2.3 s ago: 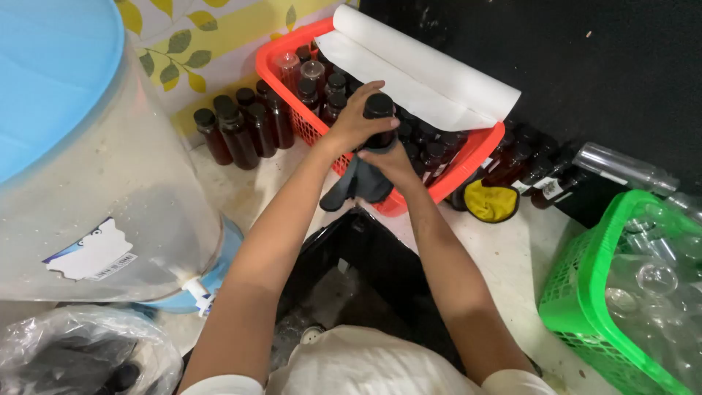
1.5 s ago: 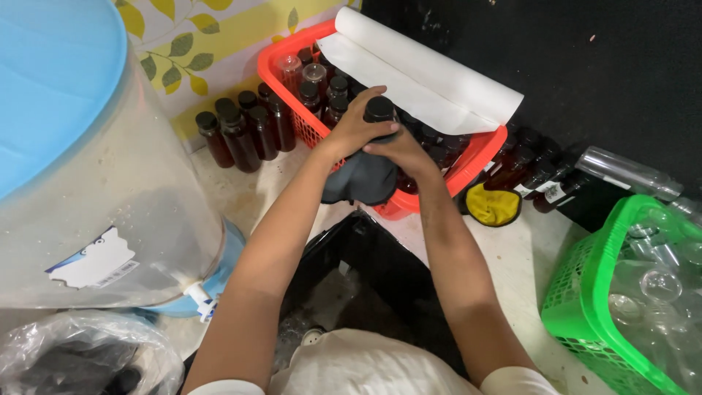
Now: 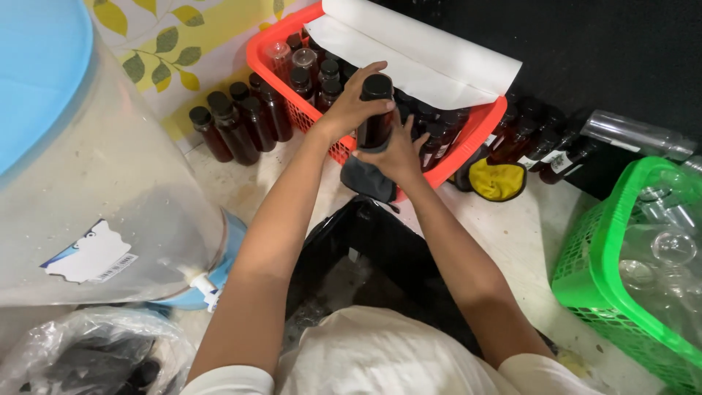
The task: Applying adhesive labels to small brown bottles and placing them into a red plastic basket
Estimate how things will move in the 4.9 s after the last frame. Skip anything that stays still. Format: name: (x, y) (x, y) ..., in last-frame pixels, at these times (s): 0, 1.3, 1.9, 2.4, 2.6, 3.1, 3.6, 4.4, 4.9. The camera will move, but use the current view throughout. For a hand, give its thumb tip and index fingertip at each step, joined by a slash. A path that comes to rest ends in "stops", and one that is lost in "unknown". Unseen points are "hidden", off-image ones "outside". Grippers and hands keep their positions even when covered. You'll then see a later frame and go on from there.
left hand: (392, 103)/(388, 64) (404, 117)/(398, 90) (398, 122)/(393, 97) (398, 120)/(387, 92) (393, 118)/(387, 93) (395, 111)/(386, 88) (396, 116)/(382, 87) (398, 109)/(386, 89) (399, 120)/(384, 97)
right hand: (352, 152)/(387, 101) (351, 138)/(405, 89) (363, 161)/(365, 128) (348, 151)/(391, 108) (354, 141)/(373, 87) (355, 160)/(366, 124) (356, 133)/(386, 94) (354, 146)/(390, 89) (367, 140)/(376, 107)

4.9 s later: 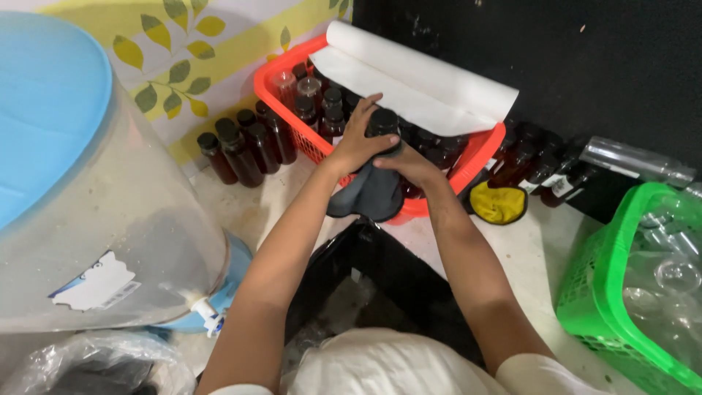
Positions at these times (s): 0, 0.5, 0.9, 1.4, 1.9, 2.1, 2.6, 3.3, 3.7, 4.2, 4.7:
brown bottle with black cap: (383, 133) (379, 147) (383, 142) (385, 130) (386, 141) (387, 135) (389, 136) (386, 129) (384, 143) (387, 134) (381, 151)
dark grey wiping cloth: (369, 193) (376, 210) (376, 209) (372, 187) (373, 202) (376, 199) (373, 196) (379, 189) (375, 203) (379, 191) (382, 211)
left hand: (399, 145)/(385, 124) (403, 138)/(394, 130) (409, 122)/(401, 115) (407, 139)/(400, 123) (410, 129)/(402, 117) (409, 132)/(400, 118) (409, 136)/(400, 120) stops
right hand: (369, 164)/(378, 132) (364, 183)/(372, 151) (361, 180)/(375, 141) (368, 160)/(369, 128) (364, 179)/(375, 145) (364, 165)/(383, 124) (368, 171)/(377, 141) (367, 155)/(372, 118) (365, 181)/(375, 150) (367, 162)/(380, 109) (358, 195)/(360, 162)

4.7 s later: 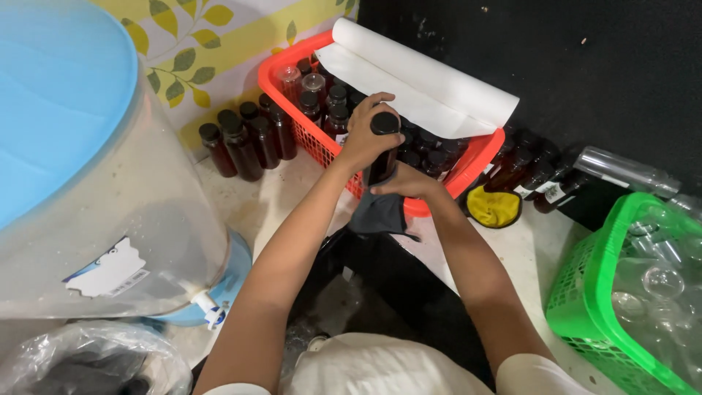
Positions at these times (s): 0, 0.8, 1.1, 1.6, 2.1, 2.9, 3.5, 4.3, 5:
brown bottle with black cap: (382, 151) (384, 141) (385, 136) (385, 133) (387, 130) (386, 142) (388, 141) (387, 138) (386, 135)
dark grey wiping cloth: (378, 212) (373, 201) (378, 196) (367, 188) (375, 191) (372, 200) (370, 198) (370, 195) (373, 192)
right hand: (356, 194)/(359, 162) (370, 179)/(369, 151) (359, 171)/(393, 113) (372, 167)/(385, 134) (362, 157)/(377, 120) (364, 174)/(390, 138) (361, 173)/(377, 145) (364, 168)/(373, 137) (365, 161)/(378, 120)

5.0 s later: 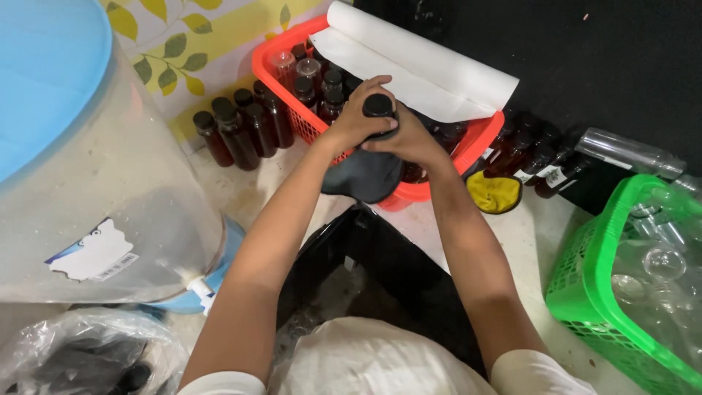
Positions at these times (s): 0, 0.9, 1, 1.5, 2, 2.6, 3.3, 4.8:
dark grey wiping cloth: (365, 176) (371, 186) (367, 180) (364, 177) (366, 186) (370, 190) (371, 174) (377, 187)
left hand: (398, 125)/(394, 107) (402, 114)/(393, 98) (398, 112)/(395, 96) (400, 126)/(391, 104) (400, 121)/(392, 98) (394, 128)/(394, 108) (402, 128)/(397, 107) (407, 106)/(400, 85)
right hand: (357, 144)/(370, 102) (358, 160)/(388, 116) (358, 146)/(380, 103) (359, 153)/(372, 120) (362, 160)/(378, 122) (369, 168)/(369, 134) (371, 143)/(367, 107) (366, 159)/(370, 136)

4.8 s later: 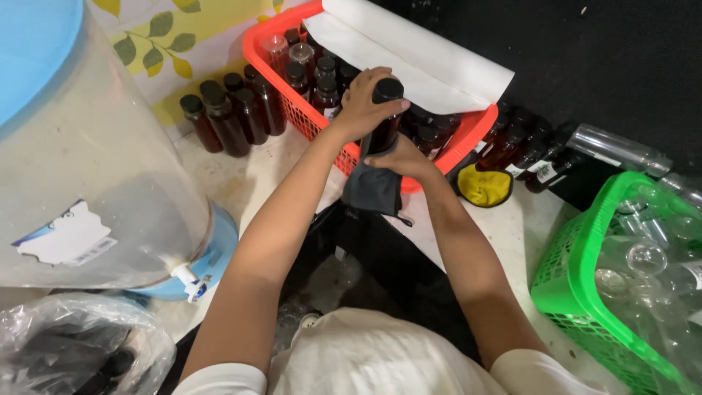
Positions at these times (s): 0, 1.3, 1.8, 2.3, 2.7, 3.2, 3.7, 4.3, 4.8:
brown bottle with black cap: (384, 118) (392, 118) (391, 127) (393, 129) (392, 127) (393, 120) (390, 132) (392, 122) (389, 134)
left hand: (407, 105)/(400, 84) (415, 114)/(405, 92) (411, 134)/(408, 106) (420, 116)/(407, 106) (414, 120)/(413, 81) (413, 132)/(406, 110) (410, 124)/(407, 112) stops
right hand: (363, 159)/(367, 135) (365, 155)/(401, 102) (381, 161)/(380, 122) (370, 165)/(390, 142) (364, 160)/(397, 129) (378, 148)/(373, 114) (368, 172)/(371, 145) (376, 149)/(374, 117) (368, 168)/(391, 130)

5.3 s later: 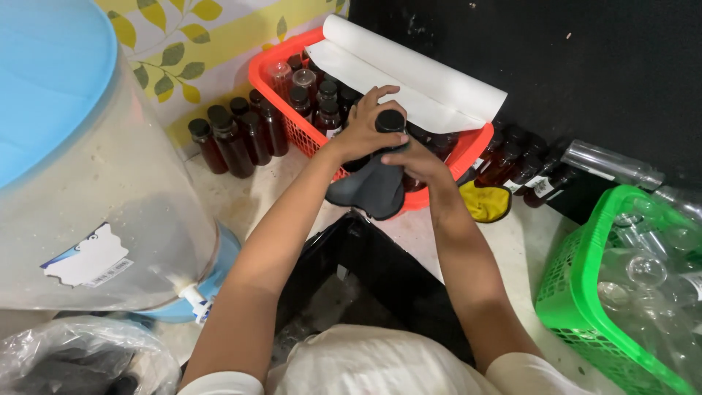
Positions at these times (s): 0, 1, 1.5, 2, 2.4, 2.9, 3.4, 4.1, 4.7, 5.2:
brown bottle with black cap: (389, 132) (394, 134) (385, 151) (395, 132) (395, 135) (391, 147) (396, 135) (397, 145) (392, 151) (389, 146)
dark grey wiping cloth: (371, 187) (380, 194) (378, 212) (383, 191) (375, 195) (381, 214) (377, 193) (377, 206) (380, 211) (370, 208)
right hand: (378, 162)/(382, 128) (367, 165)/(383, 124) (366, 187)/(375, 154) (374, 156)/(386, 109) (383, 171)/(391, 141) (369, 183)/(395, 147) (374, 165)/(377, 134) (373, 177)/(406, 145) (368, 191)/(378, 159) (358, 182)/(397, 157)

